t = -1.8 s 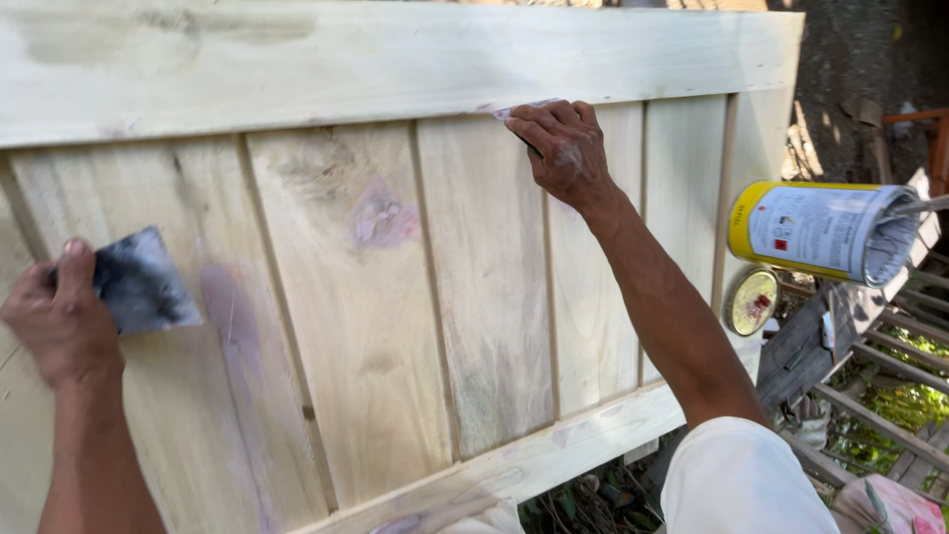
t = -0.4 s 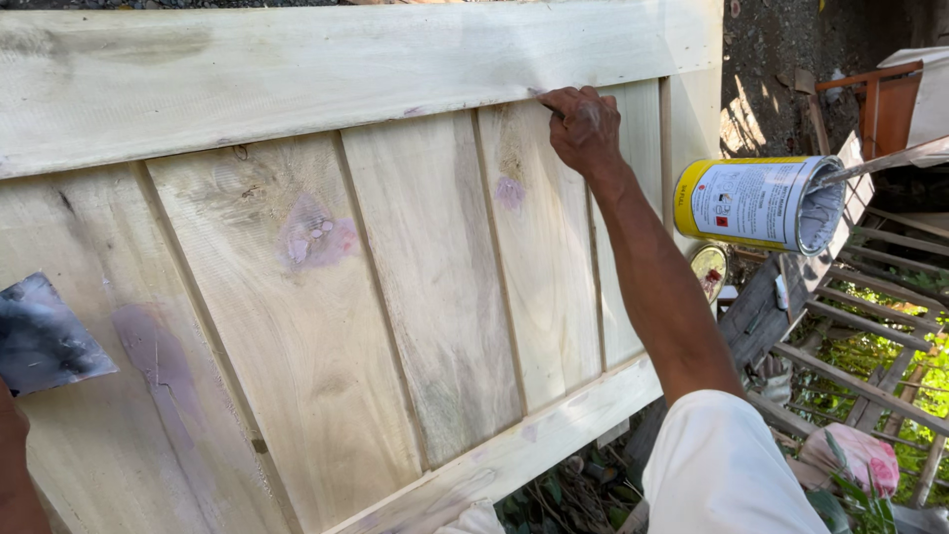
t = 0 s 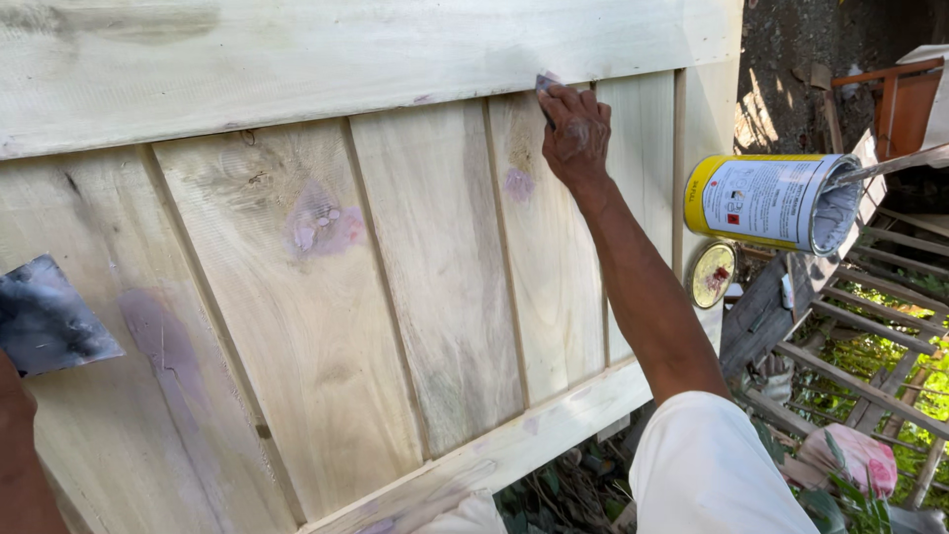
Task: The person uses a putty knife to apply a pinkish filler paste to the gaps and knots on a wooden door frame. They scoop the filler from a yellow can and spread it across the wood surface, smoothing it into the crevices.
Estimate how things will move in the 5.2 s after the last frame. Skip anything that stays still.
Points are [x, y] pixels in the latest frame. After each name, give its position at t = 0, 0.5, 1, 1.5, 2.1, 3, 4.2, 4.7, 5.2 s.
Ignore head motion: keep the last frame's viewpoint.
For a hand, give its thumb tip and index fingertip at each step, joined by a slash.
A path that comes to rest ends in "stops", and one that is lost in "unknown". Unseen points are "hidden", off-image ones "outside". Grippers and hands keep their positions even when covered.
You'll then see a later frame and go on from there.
dark mottled metal putty scraper: [49, 319] [18, 326] [409, 335] [390, 371] [406, 388] [416, 407] [481, 435] [438, 419] [446, 428]
gray metal putty scraper: [547, 89] [540, 64] [479, 326] [520, 378] [454, 417] [470, 432] [550, 452] [515, 428] [498, 430]
left hand: [12, 323]/[42, 321] outside [388, 331]/[374, 303] [370, 369]/[369, 361] [394, 412]/[402, 381] [412, 433]/[415, 412] [474, 424]/[477, 414] [410, 466]/[419, 450] [465, 446]/[450, 401]
right hand: [556, 121]/[544, 95] [554, 76]/[537, 64] [493, 330]/[488, 298] [521, 378]/[522, 349] [475, 408]/[473, 379] [483, 427]/[476, 398] [553, 483]/[564, 477] [530, 421]/[534, 392] [507, 426]/[508, 399]

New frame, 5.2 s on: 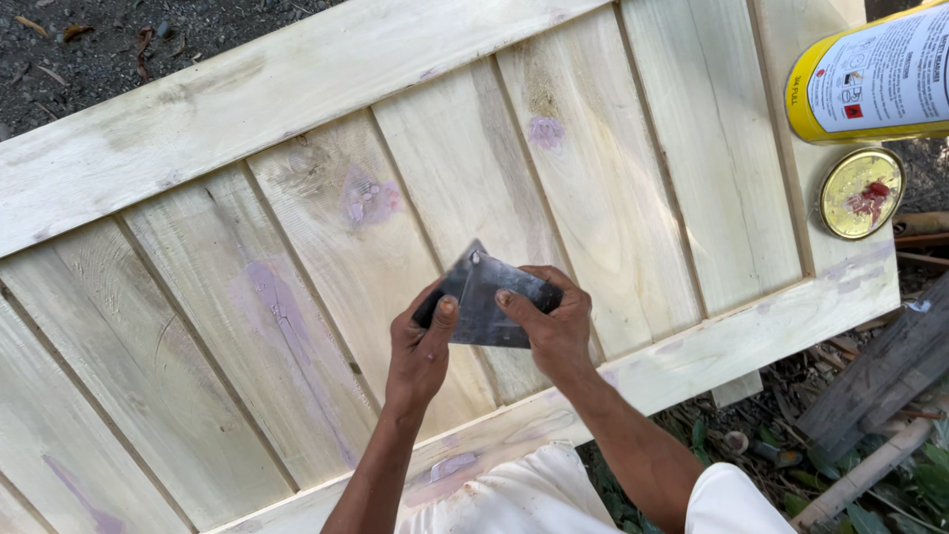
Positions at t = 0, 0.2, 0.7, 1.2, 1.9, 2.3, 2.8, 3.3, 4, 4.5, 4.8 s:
dark mottled metal putty scraper: [446, 291] [402, 265] [314, 207] [326, 201] [325, 199] [325, 186] [341, 437] outside outside outside [129, 415]
gray metal putty scraper: [500, 301] [581, 250] outside outside outside outside [544, 331] [421, 427] [174, 328] [99, 282] [75, 419]
left hand: [454, 299]/[461, 277] [382, 258]/[398, 255] [264, 200]/[293, 193] [277, 183]/[299, 195] [277, 190]/[304, 190] [275, 178]/[306, 185] [303, 423]/[318, 448] outside outside/[272, 532] outside/[228, 533] [104, 427]/[122, 410]
right hand: [505, 296]/[513, 277] [582, 254]/[592, 235] outside outside outside [749, 4]/[736, 1] [560, 325]/[557, 293] [421, 419]/[414, 376] [192, 331]/[159, 325] [84, 285]/[74, 264] [91, 421]/[53, 410]

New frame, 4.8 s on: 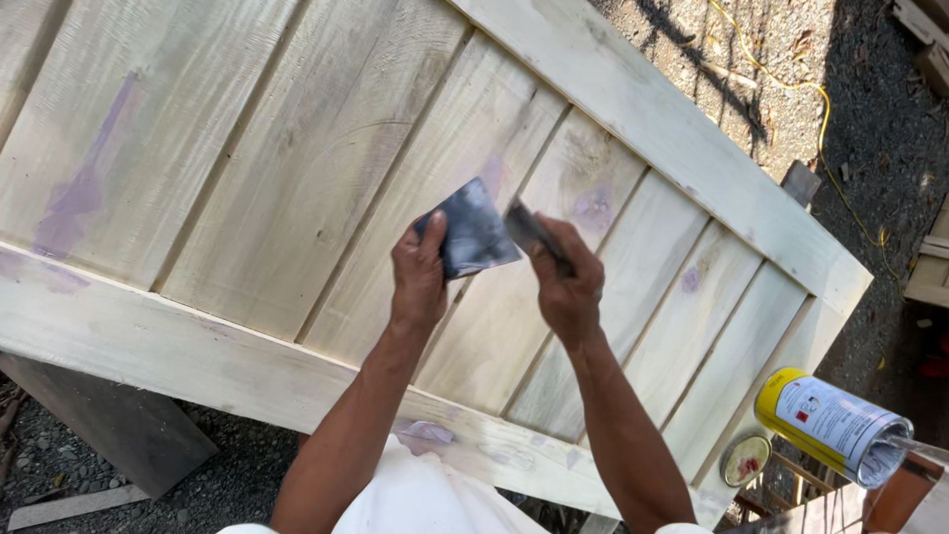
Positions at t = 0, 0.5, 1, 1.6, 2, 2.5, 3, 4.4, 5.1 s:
dark mottled metal putty scraper: [469, 233] [496, 258] [493, 247] [518, 250] [519, 249] [500, 256] [527, 286] [532, 292] [513, 303]
gray metal putty scraper: [531, 233] [567, 282] [543, 311] [538, 314] [525, 314] [545, 296] [550, 294] [575, 309] [571, 310]
left hand: [437, 217]/[452, 218] [467, 241]/[478, 239] [469, 239]/[484, 232] [488, 250]/[502, 238] [494, 250]/[503, 239] [477, 262]/[491, 249] [529, 297]/[528, 265] [541, 311]/[543, 279] [499, 280]/[509, 269]
right hand: [534, 244]/[540, 217] [576, 299]/[563, 279] [550, 298]/[553, 288] [539, 306]/[543, 296] [537, 299]/[538, 291] [560, 286]/[564, 278] [557, 281]/[563, 273] [585, 306]/[594, 288] [566, 346]/[574, 327]

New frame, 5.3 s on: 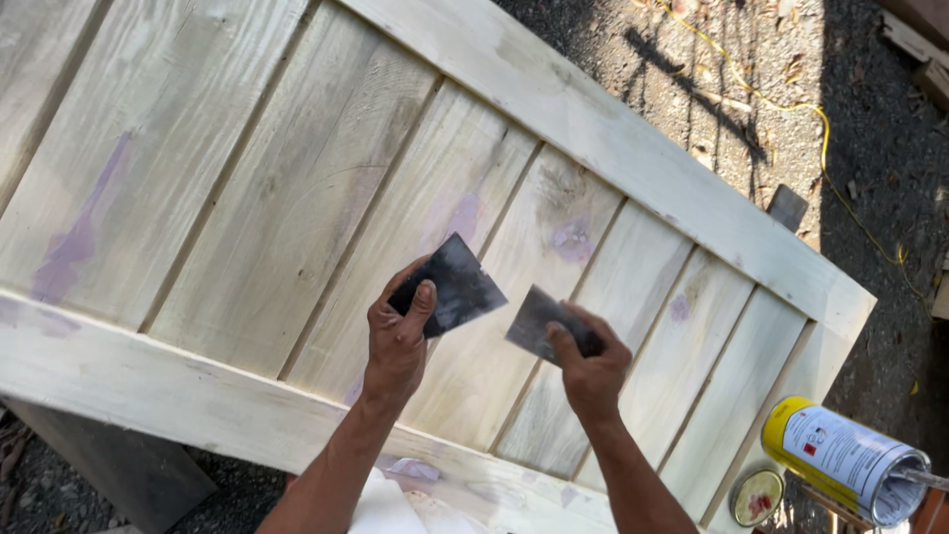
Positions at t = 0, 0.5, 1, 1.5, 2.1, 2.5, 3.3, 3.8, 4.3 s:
dark mottled metal putty scraper: [452, 286] [449, 284] [364, 285] [373, 279] [366, 277] [369, 277] [363, 288] [362, 288] [402, 357]
gray metal putty scraper: [550, 328] [497, 307] [524, 134] [515, 138] [506, 130] [509, 134] [520, 138] [477, 175] [427, 382]
left hand: [429, 286]/[435, 262] [442, 292]/[446, 263] [334, 270]/[345, 286] [345, 262]/[347, 292] [336, 257]/[343, 286] [342, 258]/[342, 291] [340, 268]/[352, 289] [342, 268]/[351, 284] [391, 340]/[396, 316]
right hand: [546, 329]/[555, 307] [507, 297]/[514, 277] [529, 145]/[522, 130] [520, 150]/[510, 133] [506, 156]/[506, 141] [512, 156]/[505, 133] [518, 156]/[519, 133] [483, 180]/[467, 169] [434, 403]/[430, 388]

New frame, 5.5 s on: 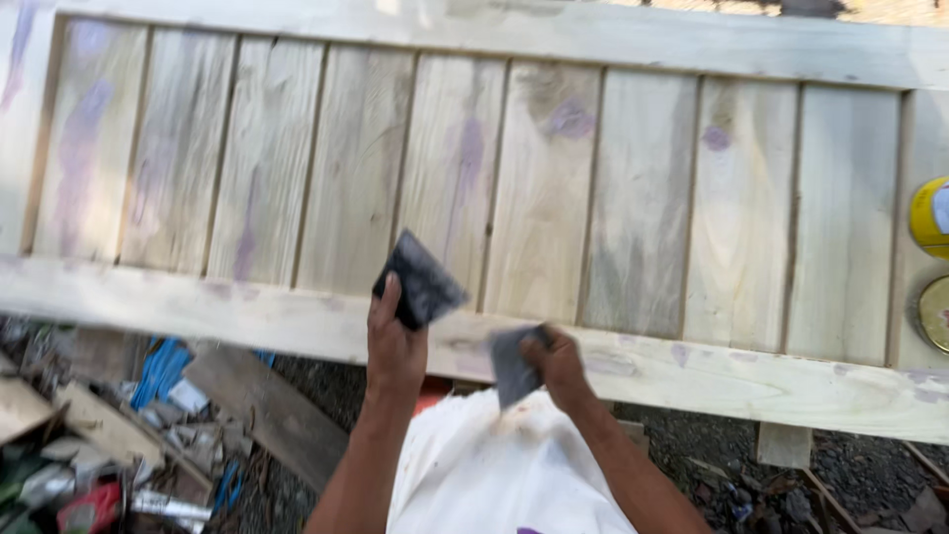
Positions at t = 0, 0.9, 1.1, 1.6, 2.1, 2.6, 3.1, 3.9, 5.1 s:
dark mottled metal putty scraper: [421, 282] [331, 424] [324, 434] [331, 428] [336, 443] [316, 452] [327, 441] [364, 425] [340, 427]
gray metal putty scraper: [516, 363] [398, 436] [389, 441] [396, 430] [390, 422] [384, 434] [376, 431] [403, 429] [381, 427]
left hand: [389, 280]/[400, 270] [320, 419]/[352, 395] [323, 434]/[350, 398] [331, 427]/[362, 399] [347, 452]/[382, 407] [313, 472]/[358, 418] [334, 475]/[374, 411] [343, 445]/[403, 404] [375, 450]/[392, 422]
right hand: [518, 346]/[516, 339] [401, 427]/[423, 405] [385, 434]/[405, 417] [397, 419]/[417, 408] [389, 413]/[412, 399] [383, 428]/[408, 407] [377, 432]/[403, 405] [405, 431]/[430, 417] [377, 434]/[400, 411]

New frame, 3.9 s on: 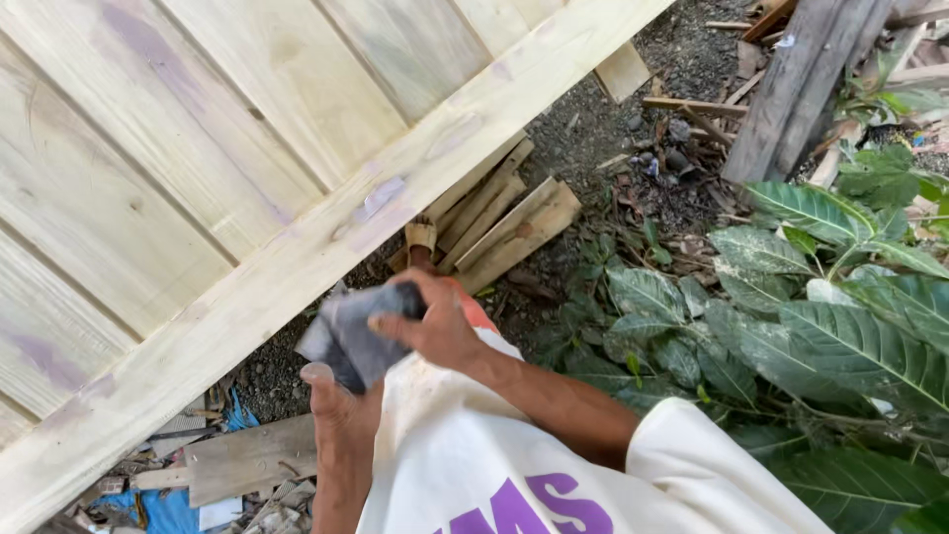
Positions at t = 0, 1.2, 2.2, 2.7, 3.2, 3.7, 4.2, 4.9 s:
dark mottled metal putty scraper: [325, 347] [312, 373] [307, 374] [303, 350] [311, 341] [376, 360] [272, 450] hidden
gray metal putty scraper: [371, 326] [346, 339] [378, 287] [346, 323] [398, 340] [399, 293] [554, 285] [555, 313]
left hand: [312, 371]/[353, 307] [359, 360]/[359, 333] [349, 365]/[266, 330] [399, 352]/[236, 318] [362, 361]/[248, 313] [411, 394]/[358, 326] [278, 453]/[286, 452] [319, 440]/[321, 444]
right hand: [373, 325]/[387, 299] [347, 345]/[352, 312] [387, 295]/[386, 266] [385, 345]/[345, 308] [395, 344]/[385, 320] [430, 316]/[400, 299] [555, 275]/[568, 269] [547, 278]/[557, 281]

